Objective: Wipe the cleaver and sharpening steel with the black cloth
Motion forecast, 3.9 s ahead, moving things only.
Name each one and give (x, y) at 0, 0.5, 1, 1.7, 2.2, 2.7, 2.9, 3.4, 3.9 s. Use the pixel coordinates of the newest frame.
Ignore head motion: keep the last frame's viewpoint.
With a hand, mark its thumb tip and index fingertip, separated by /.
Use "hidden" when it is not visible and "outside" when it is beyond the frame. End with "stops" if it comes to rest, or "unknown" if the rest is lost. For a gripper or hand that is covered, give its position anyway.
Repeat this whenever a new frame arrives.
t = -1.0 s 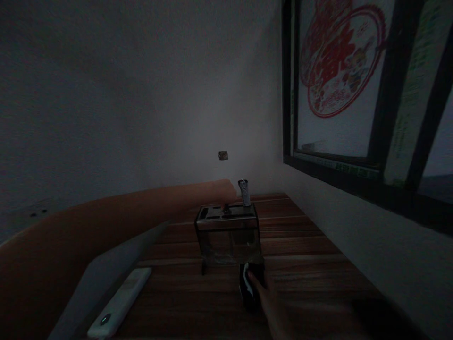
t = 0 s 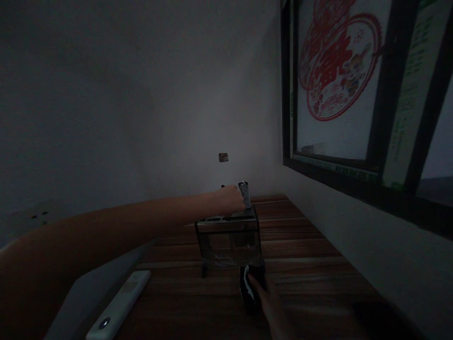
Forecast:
black cloth with white edge: (251, 288) (256, 287) (246, 286) (228, 296) (232, 295) (232, 298) (233, 299) stops
left hand: (236, 210)/(238, 211) (248, 277)/(253, 280) (225, 282)/(229, 284) (229, 290)/(231, 278) (222, 280)/(224, 268) (223, 281)/(225, 269) (224, 282)/(226, 270) (224, 284)/(225, 276) (224, 285)/(226, 279)
right hand: (251, 274)/(251, 270) (252, 272)/(252, 267) (249, 276)/(251, 268) (234, 308)/(235, 301) (253, 267)/(251, 267) (245, 210)/(239, 210) (241, 207)/(240, 207) (242, 206)/(244, 207) (243, 205)/(246, 206)

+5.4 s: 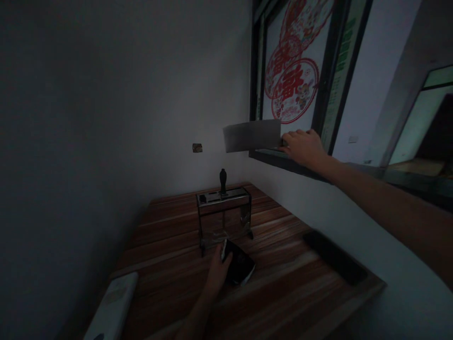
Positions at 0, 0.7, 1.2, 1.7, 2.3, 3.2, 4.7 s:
steel cleaver with patterned handle: (260, 135) (232, 220) (235, 220) (240, 222) (236, 224) (235, 226) (230, 219)
black cloth with white edge: (239, 262) (235, 262) (235, 261) (236, 261) (227, 258) (226, 265) (239, 241)
left hand: (232, 252)/(228, 244) (230, 250)/(227, 242) (230, 249)/(227, 243) (231, 249)/(228, 246) (221, 245)/(218, 243) (220, 260)/(219, 246) (247, 261)/(257, 243)
right hand: (277, 146)/(283, 143) (240, 247)/(240, 242) (242, 251)/(239, 243) (243, 249)/(245, 249) (247, 248)/(249, 255) (243, 248)/(247, 255) (242, 253)/(240, 243)

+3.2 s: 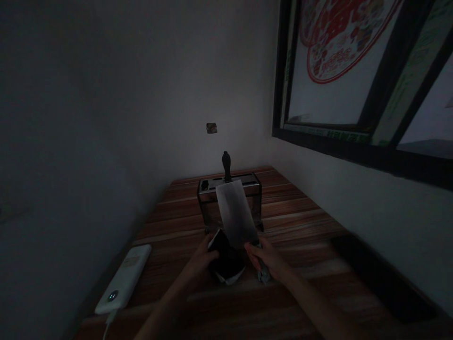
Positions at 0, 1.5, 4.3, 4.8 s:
steel cleaver with patterned handle: (239, 218) (235, 209) hidden (225, 198)
black cloth with white edge: (225, 258) (241, 236) (246, 234) (232, 211)
left hand: (218, 252)/(220, 236) (249, 258)/(262, 242) (258, 255)/(268, 238) (239, 233)/(250, 216)
right hand: (245, 244)/(250, 252) (245, 248)/(244, 236) unknown

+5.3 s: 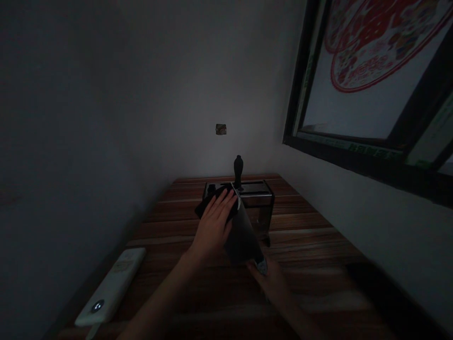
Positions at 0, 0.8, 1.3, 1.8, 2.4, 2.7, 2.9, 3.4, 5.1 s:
steel cleaver with patterned handle: (243, 237) (233, 213) (236, 220) (235, 220) (248, 242) (247, 239) (247, 239) (249, 242) (250, 244)
black cloth with white edge: (217, 199) (246, 238) (251, 249) (250, 247) (225, 205) (222, 198) (222, 198) (227, 205) (232, 212)
left hand: (228, 218)/(239, 198) (260, 266)/(269, 244) (268, 280)/(276, 257) (266, 277)/(275, 254) (235, 225)/(248, 205) (233, 218)/(244, 198) (233, 218)/(244, 198) (235, 227)/(249, 207) (238, 235)/(253, 216)
right hand: (248, 260)/(247, 254) (255, 262)/(252, 247) (260, 265)/(256, 252) (259, 262)/(255, 248) (252, 258)/(250, 253) (252, 258)/(250, 256) (252, 258)/(250, 253) (251, 257)/(249, 251) (252, 258)/(250, 248)

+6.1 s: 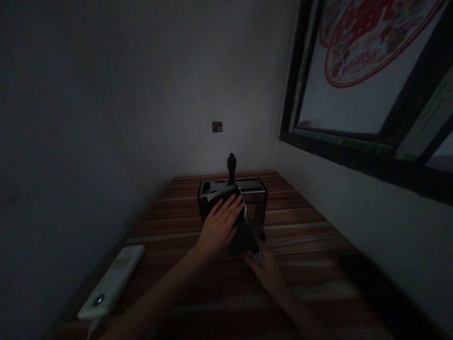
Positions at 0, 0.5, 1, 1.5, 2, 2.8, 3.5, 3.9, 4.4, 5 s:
steel cleaver with patterned handle: (235, 223) (230, 215) (230, 216) (226, 205) (241, 235) (243, 238) (230, 216) (229, 216) (229, 215) (245, 240)
black cloth with white edge: (223, 202) (241, 243) (243, 247) (235, 229) (221, 200) (223, 202) (241, 245) (241, 246) (240, 243) (227, 210)
left hand: (232, 224)/(245, 206) (249, 263)/(263, 248) (252, 270)/(266, 255) (243, 250)/(258, 234) (230, 215)/(244, 199) (232, 221)/(244, 204) (248, 266)/(262, 250) (251, 270)/(264, 253) (248, 266)/(262, 250) (232, 230)/(247, 215)

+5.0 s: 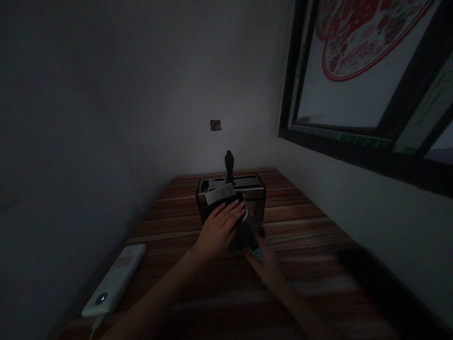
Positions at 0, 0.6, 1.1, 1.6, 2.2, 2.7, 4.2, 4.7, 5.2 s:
steel cleaver with patterned handle: (244, 237) (237, 229) (243, 237) (229, 214) (228, 214) (226, 210) (239, 233) (224, 201) (228, 214)
black cloth with white edge: (225, 208) (216, 189) (224, 206) (240, 243) (241, 243) (238, 237) (220, 196) (231, 222) (240, 243)
left hand: (231, 227)/(246, 212) (228, 203)/(237, 189) (230, 226)/(244, 210) (247, 265)/(262, 248) (249, 266)/(262, 249) (244, 257)/(259, 242) (229, 211)/(241, 197) (237, 244)/(252, 228) (248, 266)/(262, 250)

